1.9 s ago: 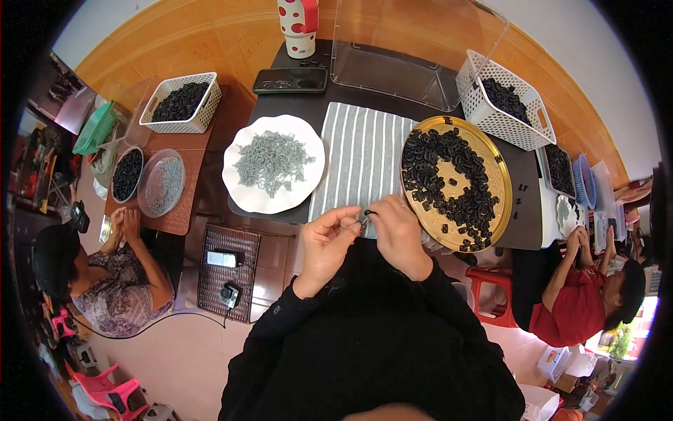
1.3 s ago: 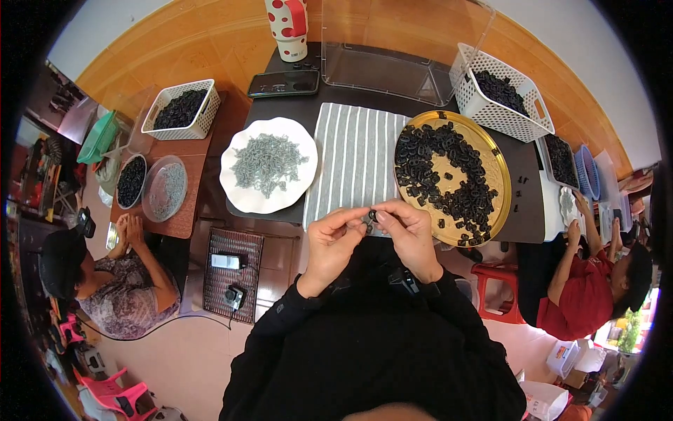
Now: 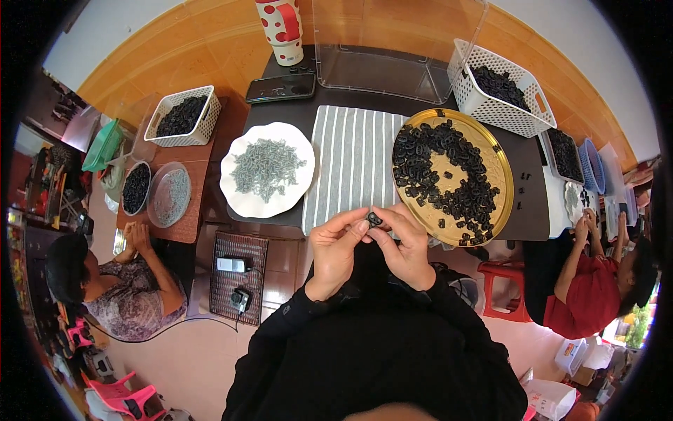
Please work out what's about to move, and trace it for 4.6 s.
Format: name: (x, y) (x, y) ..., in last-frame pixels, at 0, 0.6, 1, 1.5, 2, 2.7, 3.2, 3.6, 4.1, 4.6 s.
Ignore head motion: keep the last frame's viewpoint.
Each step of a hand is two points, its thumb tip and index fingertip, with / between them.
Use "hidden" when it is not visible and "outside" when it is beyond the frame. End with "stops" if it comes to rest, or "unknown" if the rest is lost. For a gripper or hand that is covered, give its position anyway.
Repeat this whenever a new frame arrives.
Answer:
black oval plastic buckle shell: (373, 219) (379, 225) (382, 225) (379, 223) (389, 231) hidden hidden hidden hidden hidden
small black plastic buckle frame: hidden hidden hidden hidden hidden hidden hidden hidden (437, 197) (408, 223)
left hand: (364, 224)/(365, 208) (371, 233)/(374, 215) (372, 234)/(377, 215) (371, 230)/(374, 213) (382, 238)/(385, 222) (381, 238)/(383, 212) (381, 237)/(385, 222) (382, 236)/(385, 222) (401, 234)/(405, 220) (406, 227)/(410, 222)
right hand: (374, 229)/(376, 208) (382, 233)/(380, 214) (390, 226)/(385, 213) (384, 232)/(382, 213) (389, 237)/(391, 222) (491, 156)/(489, 144) (451, 178)/(447, 171) (436, 187)/(432, 178) (438, 206)/(436, 198) (439, 229)/(440, 223)

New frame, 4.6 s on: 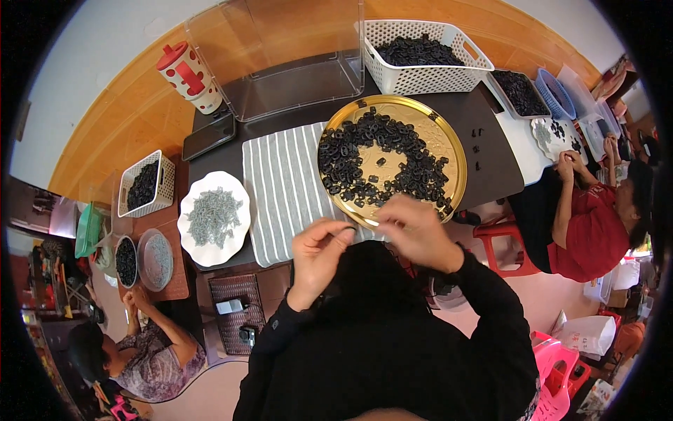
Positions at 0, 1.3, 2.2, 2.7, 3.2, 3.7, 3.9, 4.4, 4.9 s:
small black plastic buckle frame: (350, 228) hidden (345, 237) (346, 239) (348, 239) (349, 238) (349, 238) (352, 242) hidden
left hand: (350, 234)/(352, 227) (346, 239)/(346, 228) (340, 240)/(341, 225) (340, 242)/(341, 227) (342, 241)/(345, 228) (344, 241)/(346, 228) (344, 241)/(347, 228) (347, 247)/(349, 230) (343, 252)/(342, 229)
right hand: (385, 224)/(382, 219) (388, 220)/(383, 215) (395, 241)/(381, 226) (395, 231)/(389, 212) (388, 237)/(378, 227) (392, 216)/(385, 212) (393, 212)/(387, 210) (361, 235)/(355, 235) (351, 242)/(340, 239)

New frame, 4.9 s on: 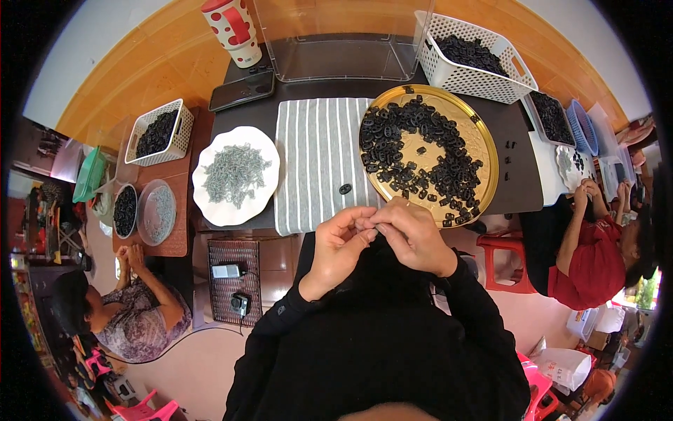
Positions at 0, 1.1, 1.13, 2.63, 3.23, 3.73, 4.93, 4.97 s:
black oval plastic buckle shell: (345, 188) (351, 201) (349, 203) (350, 213) (356, 221) (361, 229) hidden hidden
left hand: (370, 232)/(375, 209) (339, 226)/(337, 203) (340, 227)/(338, 203) (344, 222)/(343, 202) (352, 230)/(352, 211) (358, 237)/(359, 223) (366, 234)/(369, 222) (367, 234)/(370, 222)
right hand: (383, 224)/(375, 219) (354, 201)/(349, 197) (354, 201)/(348, 197) (353, 226)/(348, 205) (358, 228)/(356, 211) (363, 233)/(364, 219) (416, 170)/(414, 163) (416, 170)/(414, 163)

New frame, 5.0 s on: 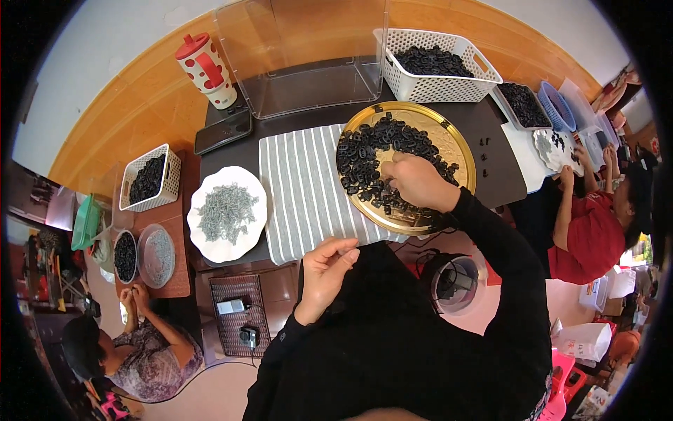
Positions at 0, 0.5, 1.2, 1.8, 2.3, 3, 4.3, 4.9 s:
left hand: (356, 252)/(358, 241) (365, 262)/(376, 251) (349, 249)/(352, 239) (343, 248)/(345, 240) stops
right hand: (395, 184)/(392, 178) (378, 268)/(382, 265) (461, 200)/(460, 194) (419, 209)/(413, 201) (418, 218)/(411, 209) (385, 223)/(384, 217) (366, 200)/(366, 196) (401, 189)/(396, 183)

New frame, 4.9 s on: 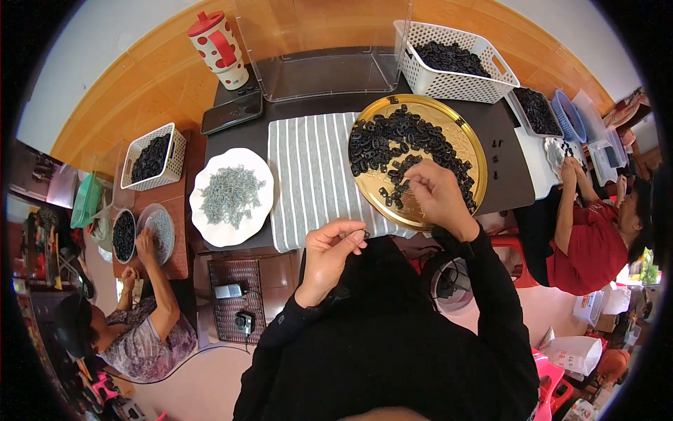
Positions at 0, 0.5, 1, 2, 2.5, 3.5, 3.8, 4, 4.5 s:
right hand: (413, 184)/(408, 178) (388, 185)/(389, 179) (388, 193)/(390, 186) (391, 190)/(391, 188) (373, 228)/(373, 228) (411, 177)/(408, 167) (407, 188)/(408, 182) (414, 194)/(415, 190) (442, 199)/(437, 197)

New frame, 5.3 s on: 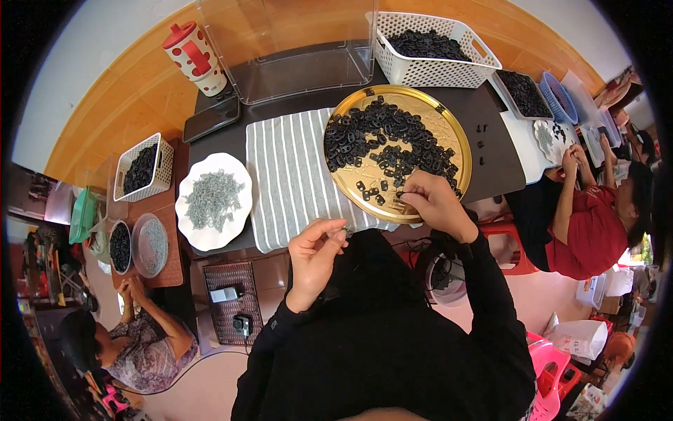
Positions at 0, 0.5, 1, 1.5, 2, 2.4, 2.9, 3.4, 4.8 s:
black oval plastic buckle shell: hidden hidden hidden hidden hidden (397, 198) (360, 213) (342, 219) (338, 223)
right hand: (407, 198)/(411, 194) (398, 205)/(396, 202) (399, 207)/(398, 206) (384, 215)/(375, 208) (406, 199)/(403, 196) (408, 198)/(405, 193) (369, 214)/(364, 207) (349, 218)/(342, 214) (345, 232)/(337, 216)

